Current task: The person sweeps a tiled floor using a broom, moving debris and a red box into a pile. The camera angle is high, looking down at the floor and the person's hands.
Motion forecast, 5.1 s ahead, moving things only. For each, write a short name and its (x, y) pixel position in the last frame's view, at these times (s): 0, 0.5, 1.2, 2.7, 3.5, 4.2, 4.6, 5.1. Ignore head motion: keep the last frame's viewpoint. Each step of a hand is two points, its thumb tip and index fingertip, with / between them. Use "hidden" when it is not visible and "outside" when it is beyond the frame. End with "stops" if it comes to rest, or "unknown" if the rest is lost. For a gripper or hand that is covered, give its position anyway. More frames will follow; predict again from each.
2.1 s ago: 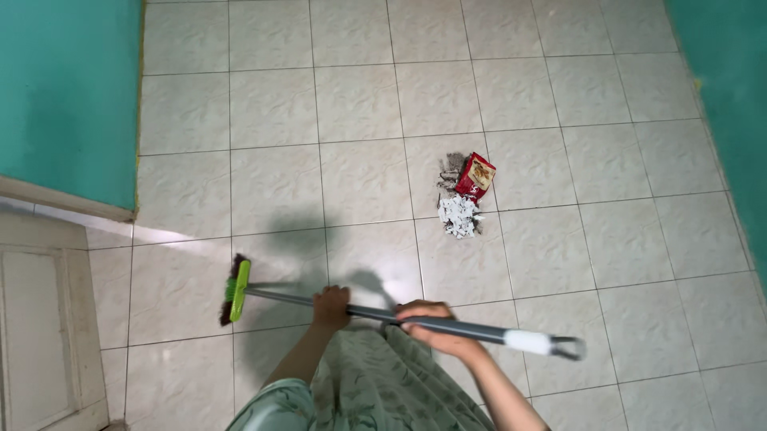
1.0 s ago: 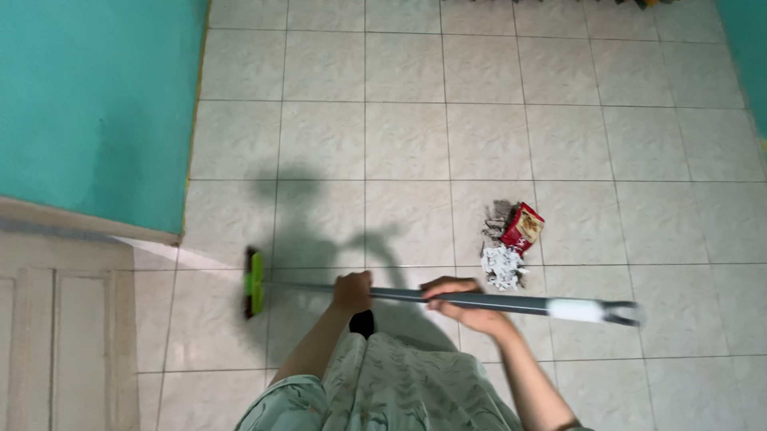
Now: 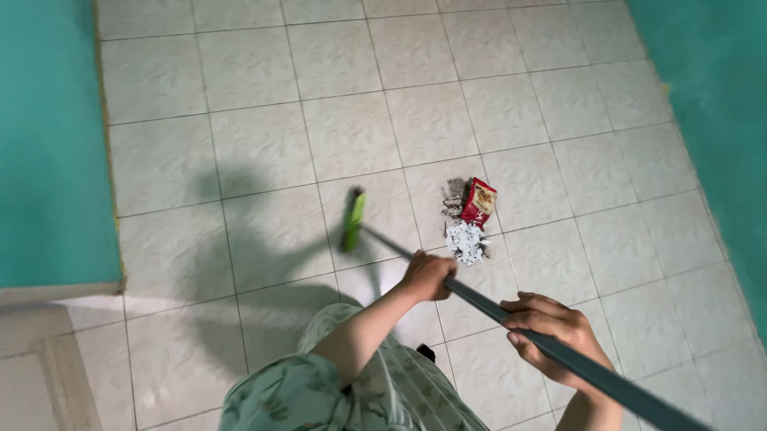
green broom with gray handle: (454, 286) (395, 373) (541, 416) outside outside outside outside outside
left hand: (446, 284)/(448, 278) (376, 362)/(374, 358) (510, 379)/(513, 374) outside outside outside outside outside
right hand: (506, 331)/(504, 323) (456, 397)/(448, 388) outside outside outside outside outside outside

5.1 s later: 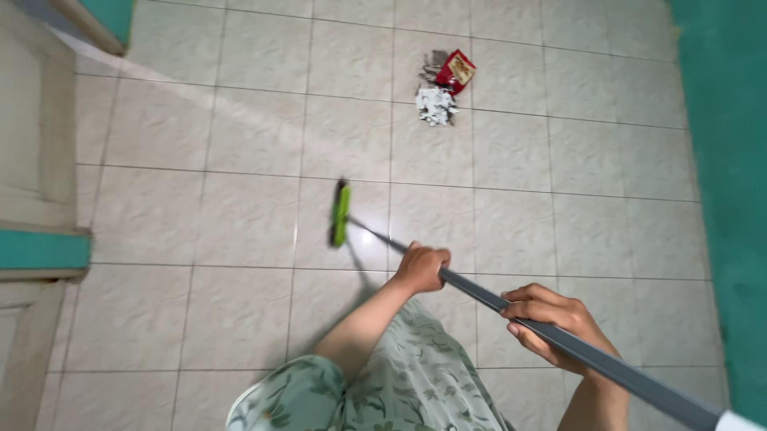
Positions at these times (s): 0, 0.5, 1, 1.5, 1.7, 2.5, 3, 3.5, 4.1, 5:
green broom with gray handle: (448, 275) (339, 346) (514, 322) (435, 311) (348, 307) (411, 188) (316, 166) (413, 104) (368, 43) outside
left hand: (440, 272)/(441, 268) (331, 340)/(332, 335) (494, 306)/(501, 302) (420, 306)/(416, 292) (336, 307)/(333, 297) (422, 189)/(418, 191) (316, 183)/(307, 169) (408, 130)/(415, 122) (366, 81)/(366, 75) (390, 20)/(391, 10)
right hand: (504, 323)/(505, 314) (389, 369)/(379, 357) (576, 386)/(573, 369) (518, 356)/(510, 343) (404, 330)/(395, 320) (432, 216)/(429, 209) (362, 159)/(358, 154) (451, 85)/(446, 81) (415, 9)/(413, 7) outside

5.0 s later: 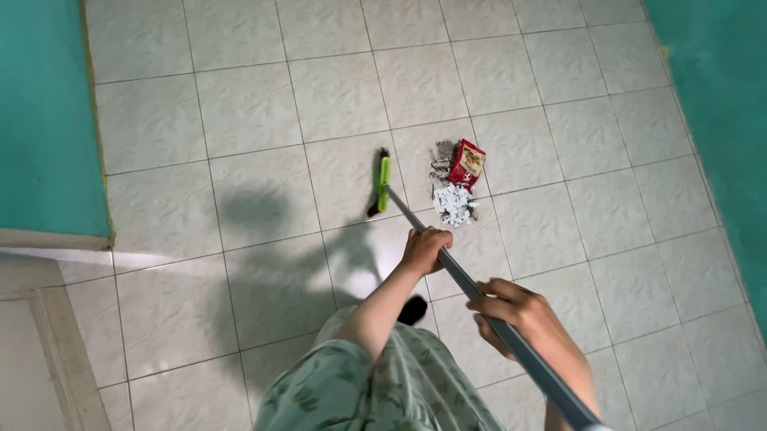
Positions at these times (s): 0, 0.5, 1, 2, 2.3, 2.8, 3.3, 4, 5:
green broom with gray handle: (446, 257) (360, 244) (467, 147) (307, 115) (413, 92) (373, 113) (402, 192) (440, 257) (555, 303)
left hand: (446, 255)/(447, 248) (352, 253)/(349, 244) (461, 162)/(465, 156) (311, 143)/(314, 135) (417, 123)/(422, 121) (373, 144)/(369, 141) (391, 214)/(388, 204) (426, 262)/(430, 258) (528, 288)/(531, 281)
right hand: (481, 318)/(475, 307) (418, 251)/(409, 244) (517, 157)/(512, 148) (336, 87)/(328, 81) (441, 71)/(435, 64) (428, 85)/(423, 82) (462, 179)/(450, 173) (514, 277)/(508, 270) (624, 365)/(621, 354)

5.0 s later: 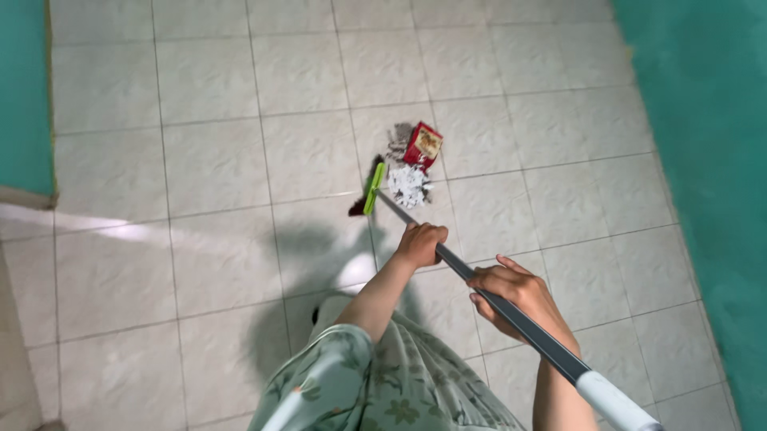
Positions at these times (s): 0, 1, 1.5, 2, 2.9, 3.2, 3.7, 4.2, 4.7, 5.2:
green broom with gray handle: (445, 253) (395, 363) (415, 386) outside outside outside outside outside outside (433, 411)
left hand: (438, 249)/(441, 242) (389, 349)/(398, 343) (408, 364)/(409, 356) (361, 416)/(356, 402) outside outside outside outside outside (432, 375)/(433, 371)
right hand: (477, 297)/(476, 287) (443, 422)/(432, 410) outside outside outside outside outside outside outside outside

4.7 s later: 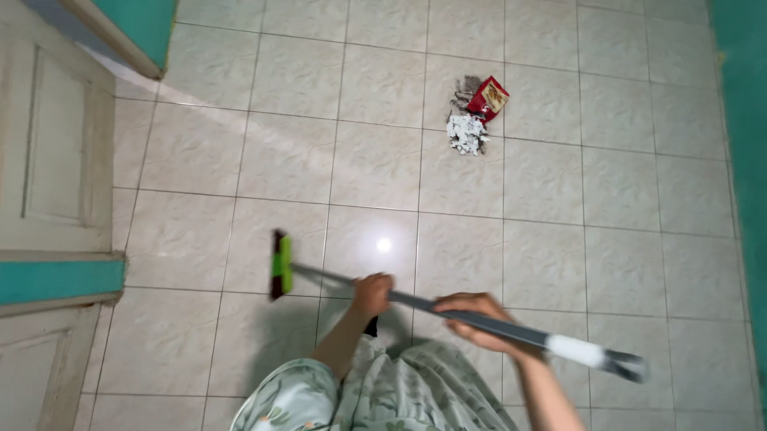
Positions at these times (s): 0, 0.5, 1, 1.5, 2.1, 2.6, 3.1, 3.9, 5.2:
green broom with gray handle: (397, 297) (478, 218) (371, 191) (496, 115) (358, 79) (435, 56) (430, 5) outside outside
left hand: (388, 298)/(391, 285) (473, 224)/(476, 218) (362, 204)/(361, 194) (483, 139)/(489, 133) (349, 103)/(349, 99) (433, 99)/(437, 92) (424, 48)/(428, 45) outside outside
right hand: (450, 324)/(438, 311) (523, 258)/(516, 244) (423, 196)/(416, 189) (542, 111)/(533, 102) (403, 64)/(400, 66) (465, 17)/(459, 12) outside outside outside

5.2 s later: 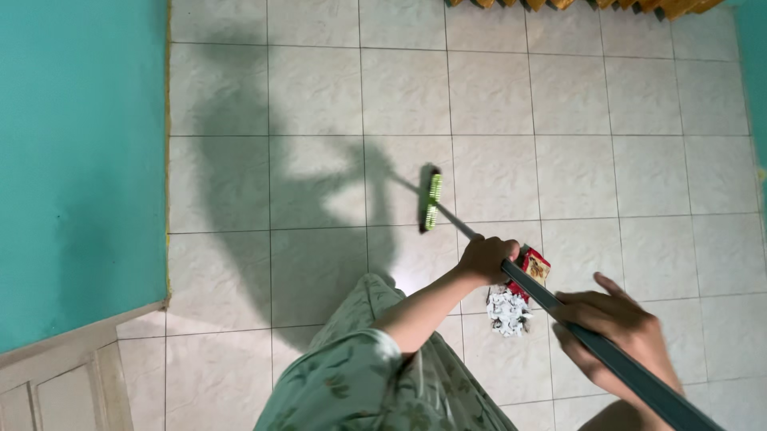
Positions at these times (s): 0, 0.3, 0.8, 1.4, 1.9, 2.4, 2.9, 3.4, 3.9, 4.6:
green broom with gray handle: (511, 268) (418, 231) (422, 169) (349, 97) (288, 103) (407, 92) (310, 61) (503, 123) (464, 80) (468, 161)
left hand: (509, 269)/(510, 261) (409, 231)/(410, 225) (416, 172)/(417, 173) (351, 121)/(347, 108) (291, 131)/(296, 119) (406, 124)/(412, 120) (306, 83)/(304, 72) (486, 155)/(494, 155) (444, 117)/(445, 116) (441, 176)/(450, 181)
right hand: (558, 324)/(559, 314) (498, 252)/(492, 242) (491, 173)/(477, 160) (405, 82)/(395, 72) (312, 84)/(306, 77) (431, 91)/(430, 84) (343, 62)/(345, 57) (552, 112)/(553, 105) (514, 72)/(520, 68) (498, 171)/(501, 171)

